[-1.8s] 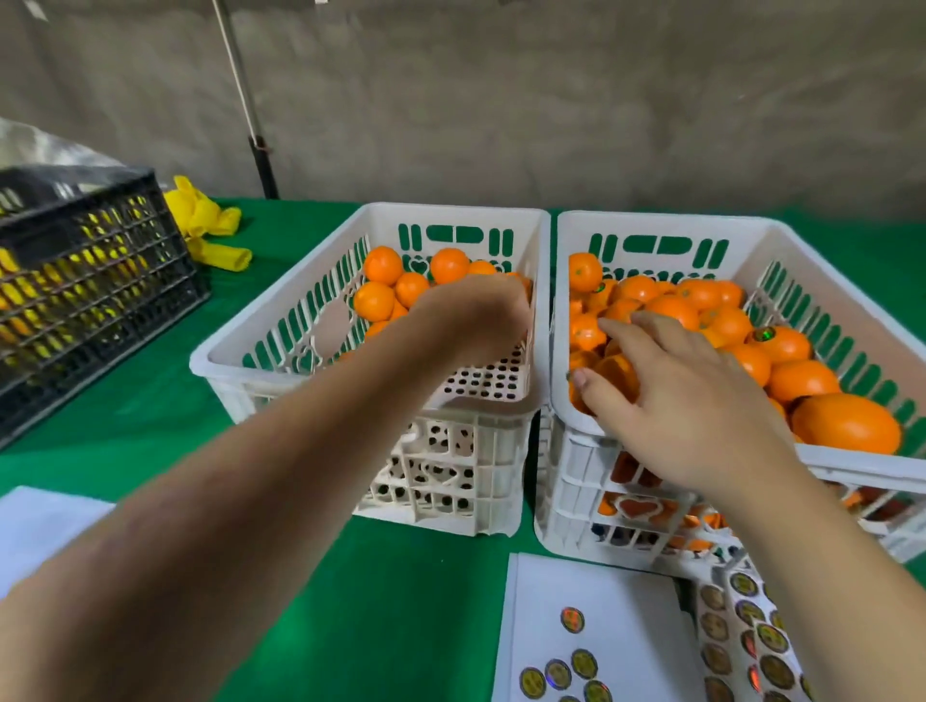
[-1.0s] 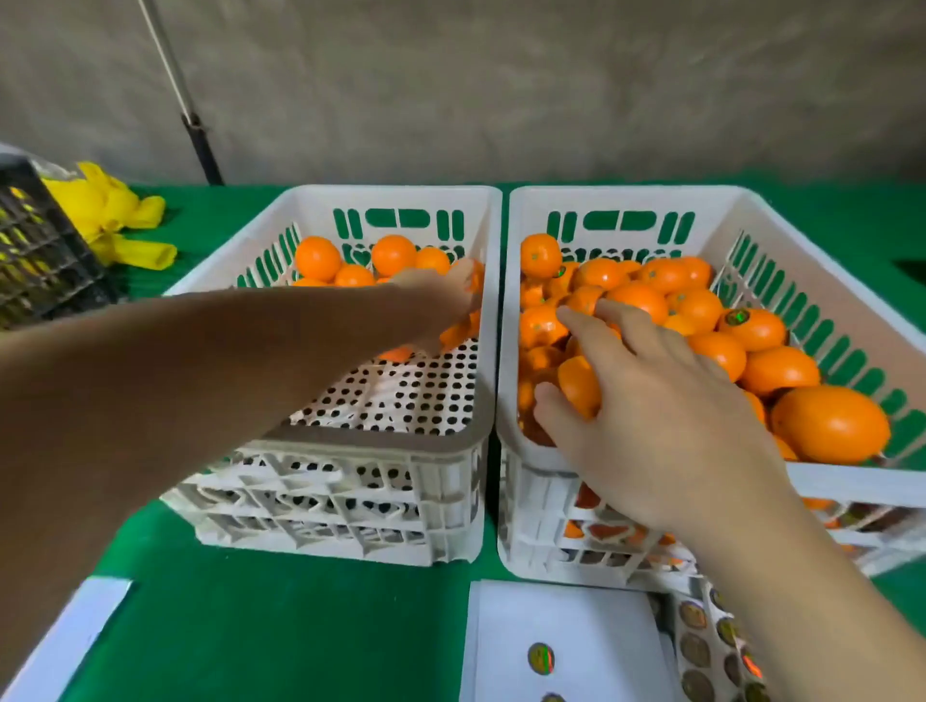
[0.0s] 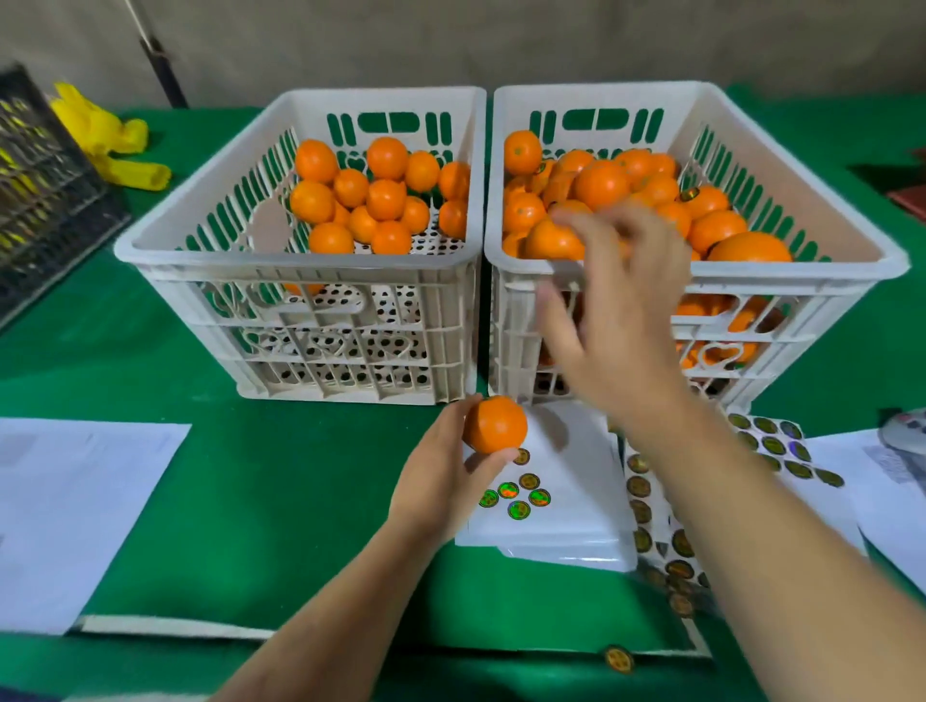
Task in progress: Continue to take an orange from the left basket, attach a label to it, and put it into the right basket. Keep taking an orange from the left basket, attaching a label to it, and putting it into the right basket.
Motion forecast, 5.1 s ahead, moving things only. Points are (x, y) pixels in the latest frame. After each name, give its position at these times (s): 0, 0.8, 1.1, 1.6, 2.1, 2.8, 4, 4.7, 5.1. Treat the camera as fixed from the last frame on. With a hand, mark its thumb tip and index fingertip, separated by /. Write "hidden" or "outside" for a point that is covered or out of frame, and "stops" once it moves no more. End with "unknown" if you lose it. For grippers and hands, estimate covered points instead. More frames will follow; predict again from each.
orange: (495, 426) (492, 417) (493, 418) (490, 424) (484, 425) (520, 413) hidden hidden hidden
orange: (331, 240) (331, 240) (331, 240) (331, 240) (331, 240) (331, 240) hidden (370, 219) (451, 268)
round holographic sticker: (521, 456) (521, 456) (515, 438) (505, 405) hidden hidden hidden hidden hidden
left hand: (518, 454)/(483, 396) (507, 434)/(473, 387) (507, 436)/(471, 387) (517, 446)/(484, 389) (512, 447)/(486, 388) (522, 442)/(505, 414) unknown
right hand: (547, 280)/(566, 225) (508, 469)/(520, 449) (513, 462)/(525, 459) (511, 408)/(504, 403) (506, 448)/(492, 386) (518, 445)/(508, 366) (521, 205)/(537, 158) (523, 208)/(540, 161) (528, 211)/(544, 180)

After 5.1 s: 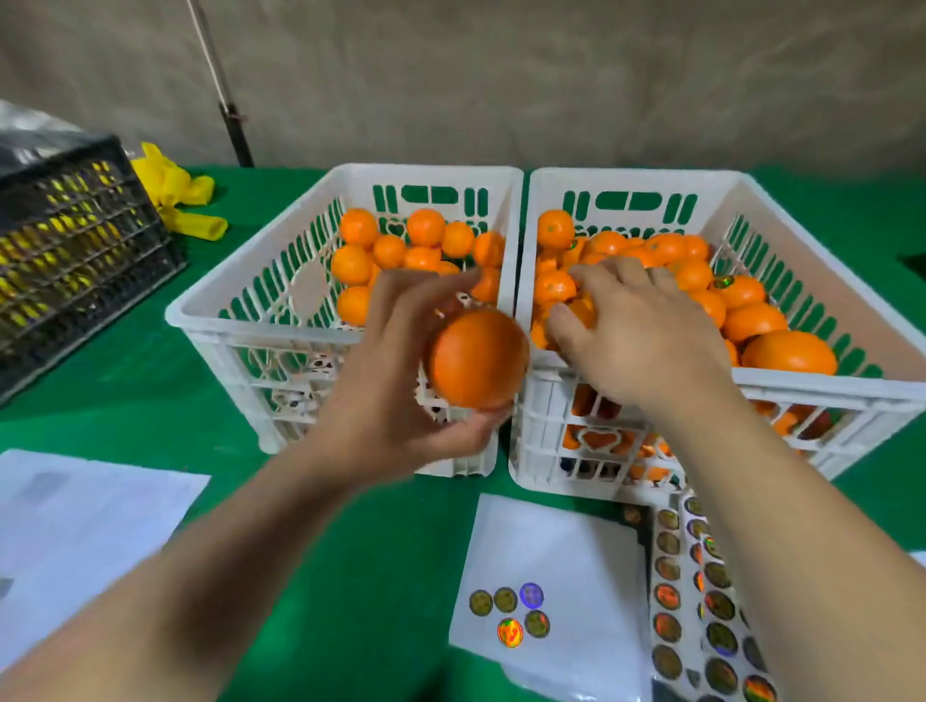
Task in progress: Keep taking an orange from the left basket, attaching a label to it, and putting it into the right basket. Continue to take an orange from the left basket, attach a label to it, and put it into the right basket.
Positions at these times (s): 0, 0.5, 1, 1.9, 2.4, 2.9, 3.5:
orange: (477, 358) (527, 531) (518, 511) (521, 512) (519, 530) (522, 535) (577, 337)
round holographic sticker: (537, 622) (537, 622) (537, 622) hidden hidden (510, 541) hidden
left hand: (501, 408)/(475, 295) (542, 569)/(527, 487) (536, 543)/(513, 472) (539, 549)/(515, 473) (540, 560)/(523, 489) (536, 566)/(532, 493) (524, 533)/(511, 479)
right hand: (558, 303)/(576, 269) (582, 393)/(589, 354) (528, 601)/(533, 560) (566, 615)/(560, 600) (516, 508)/(520, 507) (511, 512)/(516, 503) (576, 344)/(585, 272)

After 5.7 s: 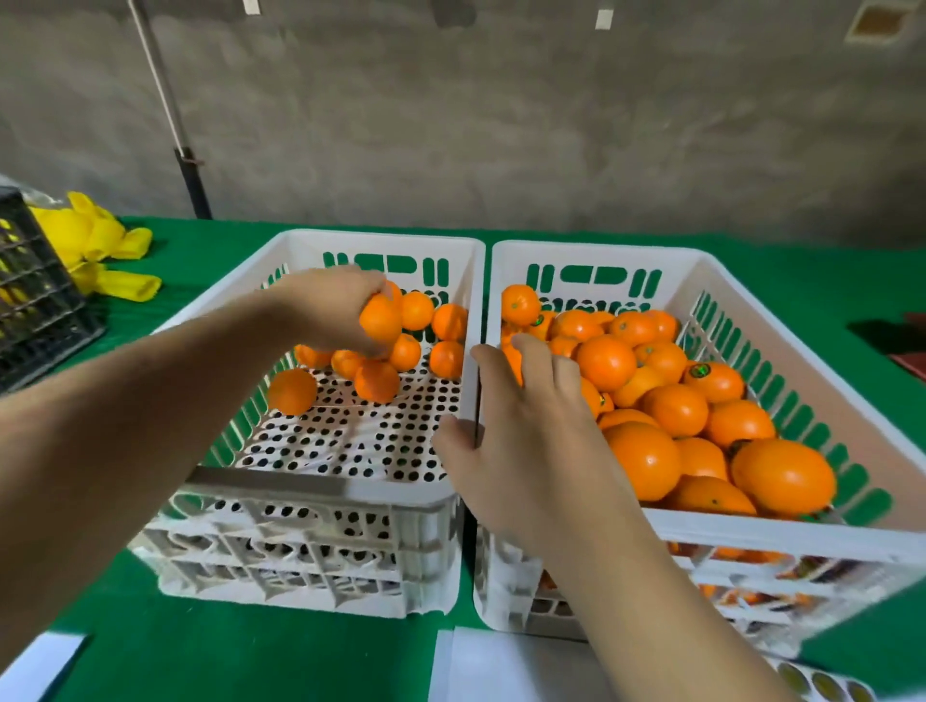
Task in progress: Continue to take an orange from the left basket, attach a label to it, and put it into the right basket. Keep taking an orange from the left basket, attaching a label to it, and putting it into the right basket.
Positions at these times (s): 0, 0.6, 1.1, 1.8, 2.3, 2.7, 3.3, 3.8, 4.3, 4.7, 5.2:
orange: (379, 318) (458, 679) (470, 673) (472, 662) (475, 665) (468, 674) (469, 666) (666, 515) (656, 393) stops
round holographic sticker: outside outside outside outside (516, 661) (475, 641) hidden hidden (645, 369) stops
left hand: (386, 353)/(383, 310) outside/(450, 600) outside/(470, 598) (494, 700)/(465, 595) outside/(471, 598) outside/(470, 594) (487, 695)/(467, 584) (487, 694)/(467, 593) (481, 680)/(469, 595) (458, 693)/(467, 646) unknown
right hand: (456, 417)/(482, 354) (466, 412)/(480, 376) outside outside (529, 656)/(515, 661) outside/(477, 624) outside/(458, 610) (636, 558)/(714, 456) (671, 412)/(680, 291) (528, 435)/(550, 333) (547, 428)/(573, 332)

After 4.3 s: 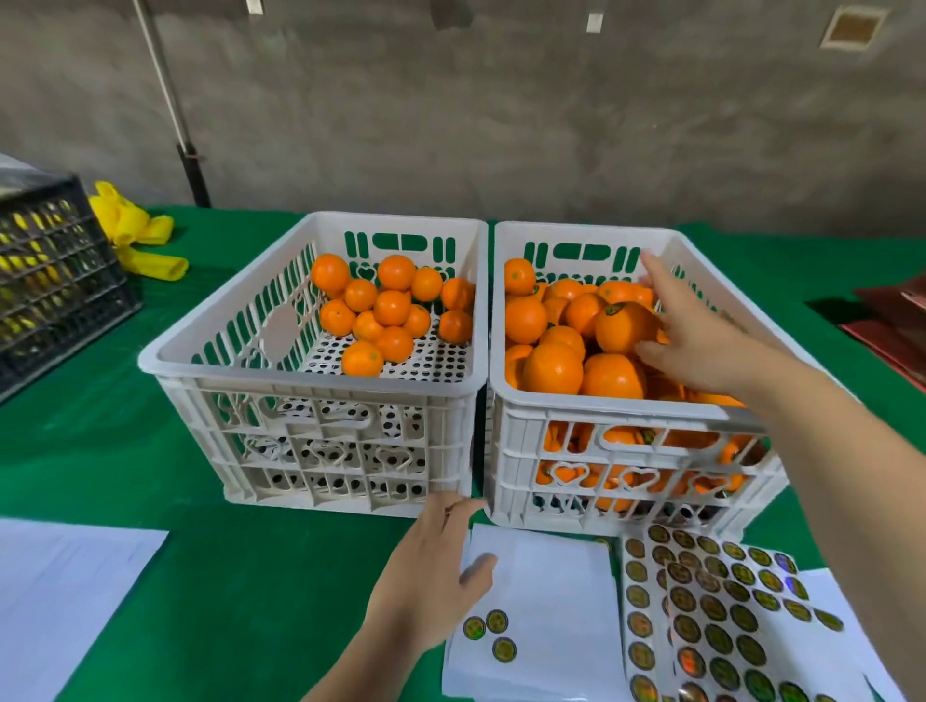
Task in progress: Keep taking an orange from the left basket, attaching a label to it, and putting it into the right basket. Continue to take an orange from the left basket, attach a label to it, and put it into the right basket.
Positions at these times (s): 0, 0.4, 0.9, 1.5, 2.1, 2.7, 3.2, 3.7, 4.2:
orange: (362, 360) (362, 360) (362, 360) (432, 311) (491, 541) (483, 541) (483, 540) (484, 555) (485, 564)
round holographic sticker: (496, 621) (496, 621) (496, 621) (496, 621) (496, 621) (496, 621) (510, 548) hidden hidden
left hand: (491, 553)/(480, 496) (477, 538)/(483, 503) unknown
right hand: (639, 346)/(645, 250) (529, 344)/(544, 273) (542, 341)/(562, 276) (541, 342)/(560, 282) (565, 343)/(570, 308) (484, 628)/(484, 593) (507, 561)/(514, 568) (481, 537)/(487, 515) (466, 557)/(469, 531)

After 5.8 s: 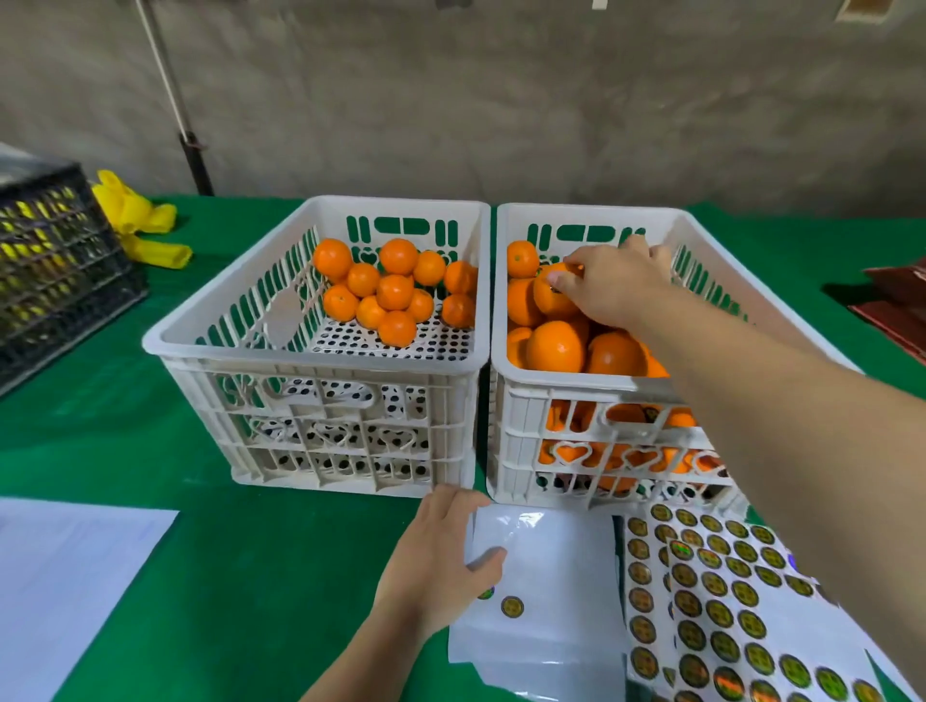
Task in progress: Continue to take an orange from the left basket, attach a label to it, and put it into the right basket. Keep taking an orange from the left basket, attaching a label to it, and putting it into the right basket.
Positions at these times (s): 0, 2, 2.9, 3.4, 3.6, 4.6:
orange: (557, 290) (534, 308) stops
orange: (398, 256) hidden (498, 515) (506, 513) (506, 514) (508, 533)
round holographic sticker: (512, 606) (512, 606) (512, 606) (512, 606) (512, 606) (501, 514)
left hand: (500, 550)/(488, 498) (430, 332)/(449, 296) (519, 555)/(501, 481) (525, 553)/(506, 478) (527, 552)/(506, 479) (522, 563)/(506, 495)
right hand: (555, 271)/(570, 267) (536, 320)/(554, 264) (549, 327)/(560, 292) (513, 565)/(528, 546) (510, 658)/(514, 614) (499, 512)/(508, 509)

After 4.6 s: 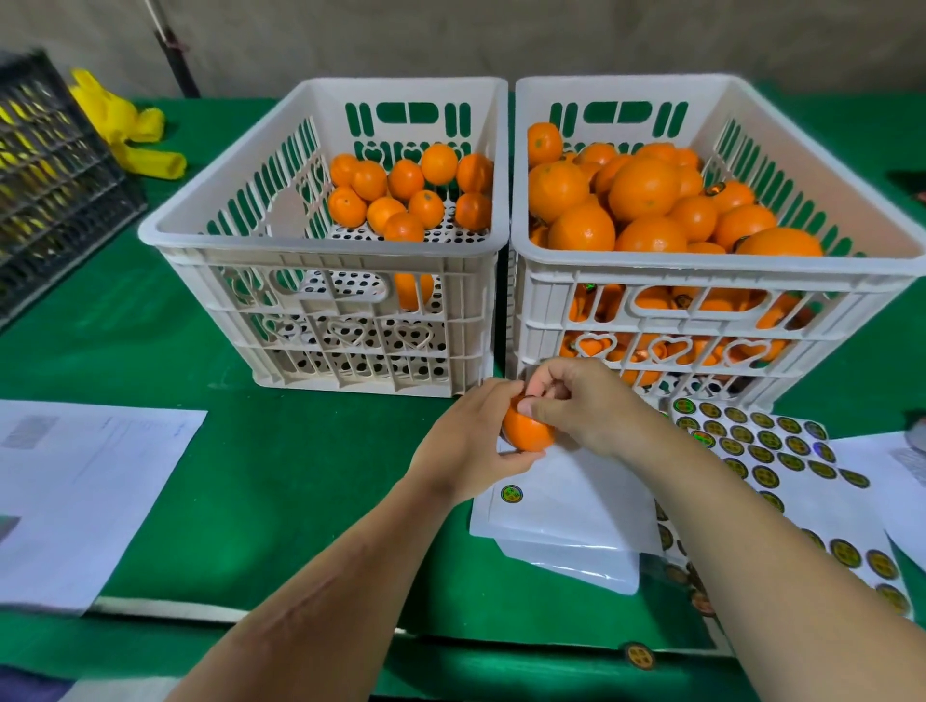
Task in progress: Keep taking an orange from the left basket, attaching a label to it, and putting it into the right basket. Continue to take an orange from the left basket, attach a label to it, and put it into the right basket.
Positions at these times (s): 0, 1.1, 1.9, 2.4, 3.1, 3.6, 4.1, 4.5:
orange: (644, 190) (644, 190) (644, 190) (644, 190) (641, 172) (702, 62) stops
orange: (557, 190) (557, 190) (557, 190) (557, 190) (557, 190) (557, 184) (597, 89) (604, 102)
orange: (527, 426) (529, 428) (707, 120) (724, 150) hidden hidden hidden hidden
left hand: (540, 453)/(525, 392) (548, 463)/(531, 402) (542, 436)/(531, 399) (534, 427)/(530, 403) (534, 428)/(536, 406) (533, 428)/(534, 410) (525, 440)/(528, 425) (527, 432)/(533, 414)
right hand: (518, 405)/(528, 401) (516, 403)/(522, 402) (700, 91)/(719, 63) (729, 101)/(733, 131) (621, 205)/(618, 159) (551, 191)/(539, 135) (583, 68)/(616, 36) (627, 242)/(607, 201)

